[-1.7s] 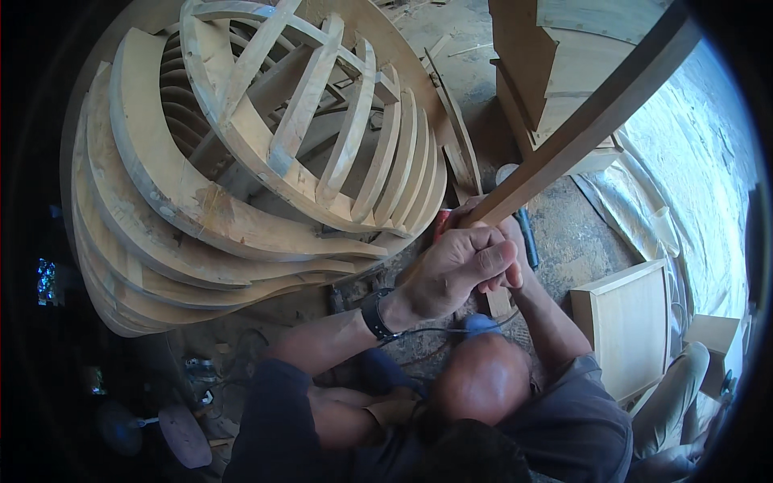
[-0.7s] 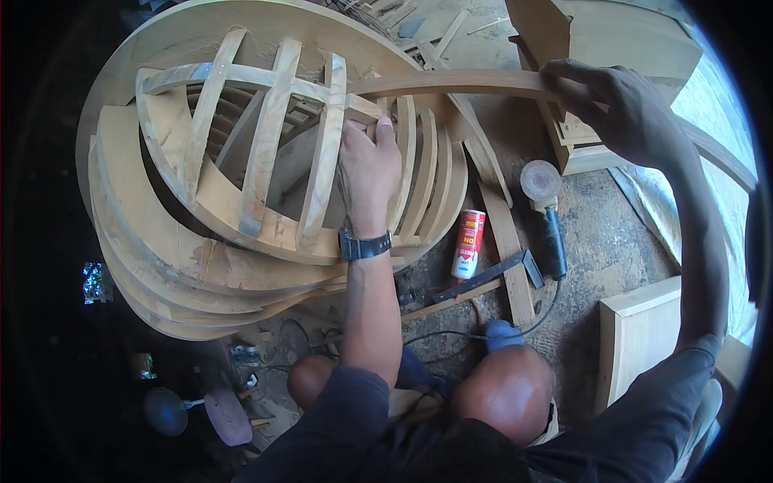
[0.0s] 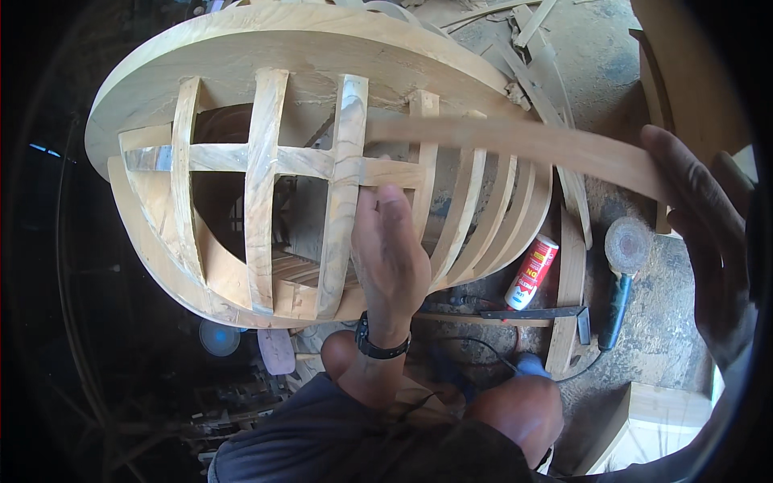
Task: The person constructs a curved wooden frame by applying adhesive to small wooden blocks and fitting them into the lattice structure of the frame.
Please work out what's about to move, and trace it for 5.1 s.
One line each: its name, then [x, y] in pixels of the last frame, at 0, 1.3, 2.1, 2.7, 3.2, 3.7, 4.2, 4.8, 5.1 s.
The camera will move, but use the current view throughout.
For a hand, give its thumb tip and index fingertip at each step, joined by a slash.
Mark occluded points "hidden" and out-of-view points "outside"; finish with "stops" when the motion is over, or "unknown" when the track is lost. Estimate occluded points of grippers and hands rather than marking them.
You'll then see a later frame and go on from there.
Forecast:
long curved wooden strip: [628, 168] hidden hidden hidden hidden hidden hidden outside [545, 450]
small wooden block: [393, 174] [385, 145] [390, 171] [380, 186] [379, 188] [397, 152] [413, 131] [436, 156] [436, 267]
left hand: [390, 188]/[394, 177] [402, 168]/[382, 124] [402, 195]/[399, 176] [389, 200]/[387, 172] [374, 193]/[389, 173] [388, 172]/[407, 149] [402, 147]/[409, 127] [440, 155]/[443, 152] [451, 297]/[472, 262]

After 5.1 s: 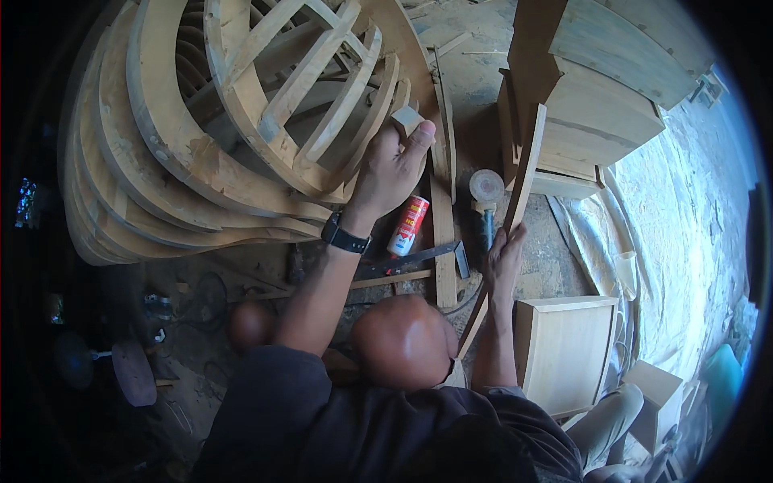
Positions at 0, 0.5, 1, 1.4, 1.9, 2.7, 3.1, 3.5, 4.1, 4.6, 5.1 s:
long curved wooden strip: [512, 225] [495, 253] [498, 204] stops
small wooden block: [407, 122] [399, 157] [394, 175] [399, 188] [415, 197] [415, 207] stops
angle grinder with sanding disc: [486, 217] [486, 217] [492, 211] [472, 229] [460, 251] [455, 259] stops
left hand: [426, 126]/[422, 128] [408, 169]/[408, 157] [389, 178]/[397, 168] [405, 186]/[411, 178] [416, 199]/[417, 188] [422, 207]/[421, 197] [422, 207]/[421, 197] [423, 208]/[422, 199] stops
right hand: [504, 229]/[510, 227] [491, 254]/[511, 243] [478, 222]/[481, 222] [495, 233]/[478, 229] [479, 249]/[464, 232] [488, 242]/[458, 241] [484, 241]/[457, 239] [485, 240]/[460, 238] [485, 241]/[463, 235] [484, 241]/[465, 233] [483, 240]/[469, 231]

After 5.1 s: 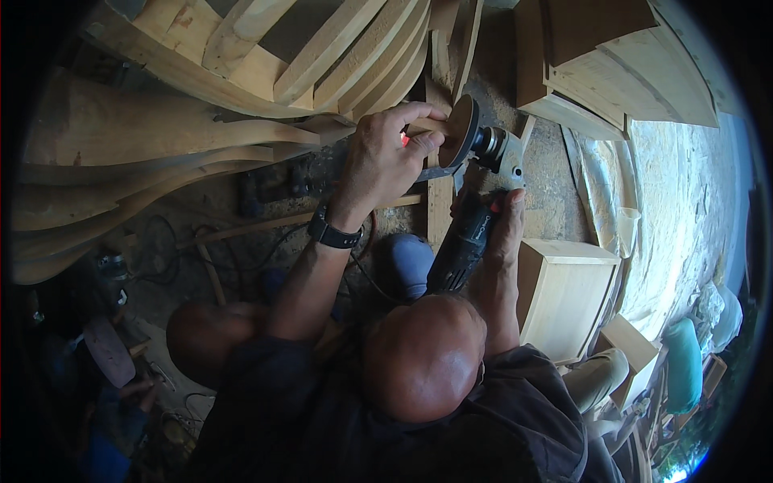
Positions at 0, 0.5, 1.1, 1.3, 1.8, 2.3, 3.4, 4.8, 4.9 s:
small wooden block: [428, 127] [432, 117] [423, 99] [427, 96] [424, 91] [437, 97] outside outside outside
angle grinder with sanding disc: [479, 197] [489, 195] [491, 144] [495, 149] [488, 153] [485, 153] [555, 177] stops
left hand: [444, 135]/[445, 114] [430, 116]/[439, 100] [403, 92]/[430, 85] [411, 98]/[424, 77] [422, 100]/[418, 76] [451, 109]/[433, 69] outside outside outside
right hand: [528, 189]/[498, 164] [517, 186]/[492, 162] [512, 144]/[486, 137] [517, 147]/[490, 139] [489, 164]/[485, 158] [475, 188]/[493, 176] outside outside outside

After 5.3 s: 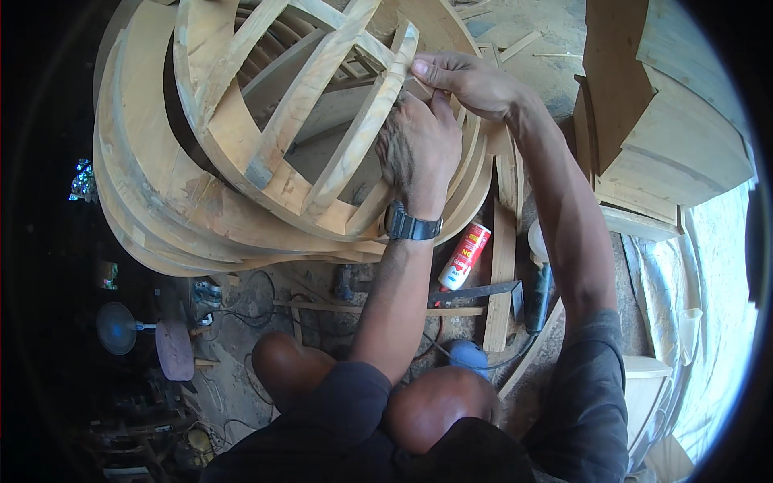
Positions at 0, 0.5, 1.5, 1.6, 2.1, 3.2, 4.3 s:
left hand: [440, 94]/[414, 106] [439, 105]/[415, 102] [410, 62]/[380, 93] [410, 62]/[380, 92] [421, 54]/[400, 82] [423, 59]/[403, 75] [405, 60]/[391, 89]
right hand: [410, 65]/[396, 81] [439, 50]/[427, 57] [437, 72]/[413, 81] [436, 72]/[413, 81] [430, 67]/[414, 77] [429, 66]/[413, 75] [440, 79]/[416, 85]

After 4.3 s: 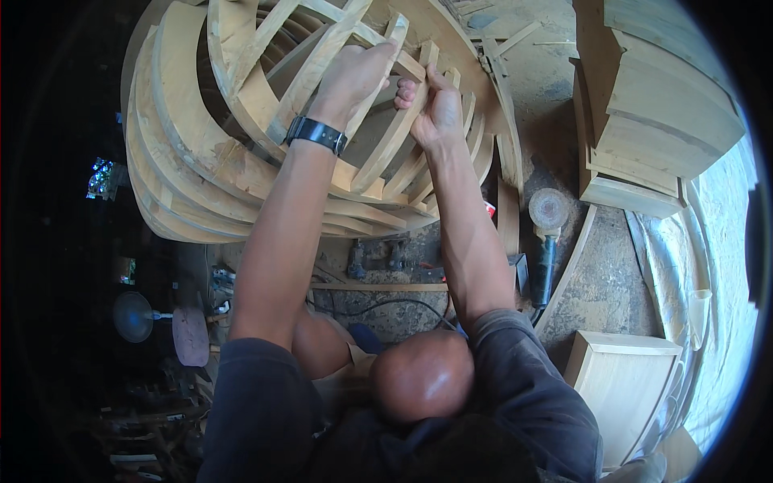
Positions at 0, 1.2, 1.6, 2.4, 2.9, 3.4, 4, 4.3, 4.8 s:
small wooden block: [411, 68] [416, 63] [396, 82] [408, 78] [413, 69] [430, 60] [431, 49] [418, 61] [429, 58]
left hand: [399, 44]/[391, 69] [404, 74]/[398, 75] [383, 90]/[367, 86] [399, 69]/[392, 70] [398, 68]/[393, 68] [395, 72]/[389, 71] [390, 52]/[394, 69] stops
right hand: [433, 60]/[413, 66] [449, 67]/[416, 65] [430, 84]/[412, 85] [402, 91]/[414, 64] [407, 81]/[420, 63] [437, 68]/[438, 58] [436, 53]/[437, 45] [422, 69]/[429, 58] [438, 53]/[439, 54]

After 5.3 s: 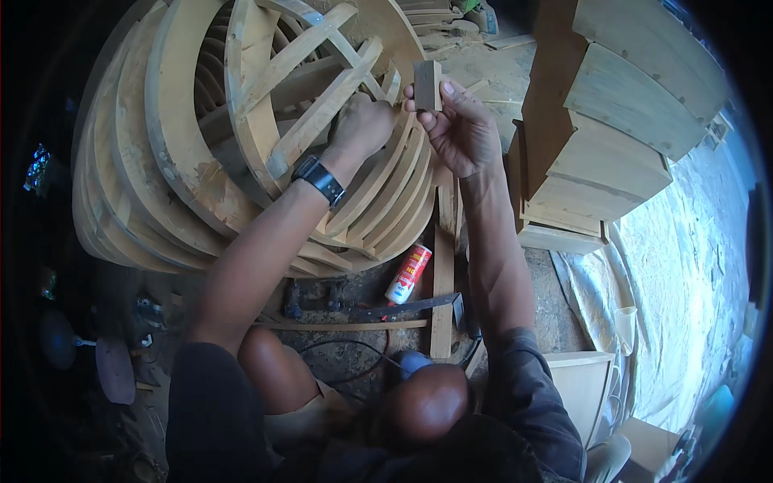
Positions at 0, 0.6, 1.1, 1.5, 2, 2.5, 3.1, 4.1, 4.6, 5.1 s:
small wooden block: [426, 87] outside [424, 61] [399, 124] [395, 118] [392, 122] [389, 123] [392, 125] [393, 125] [377, 125]
left hand: [382, 111]/[381, 121] [394, 121]/[391, 121] [380, 110]/[377, 116] [373, 101]/[381, 118] [397, 116]/[387, 119] [398, 108]/[380, 121] [390, 101]/[373, 125] [395, 111]/[364, 130] [409, 106]/[382, 132] [364, 100]/[360, 113]
right hand: [450, 82]/[424, 76] outside [429, 74]/[426, 57] [401, 134]/[407, 124] [392, 129]/[398, 125] [407, 116]/[386, 122] [411, 116]/[385, 123] [389, 118]/[379, 117] [402, 123]/[383, 122] [411, 140]/[383, 131]

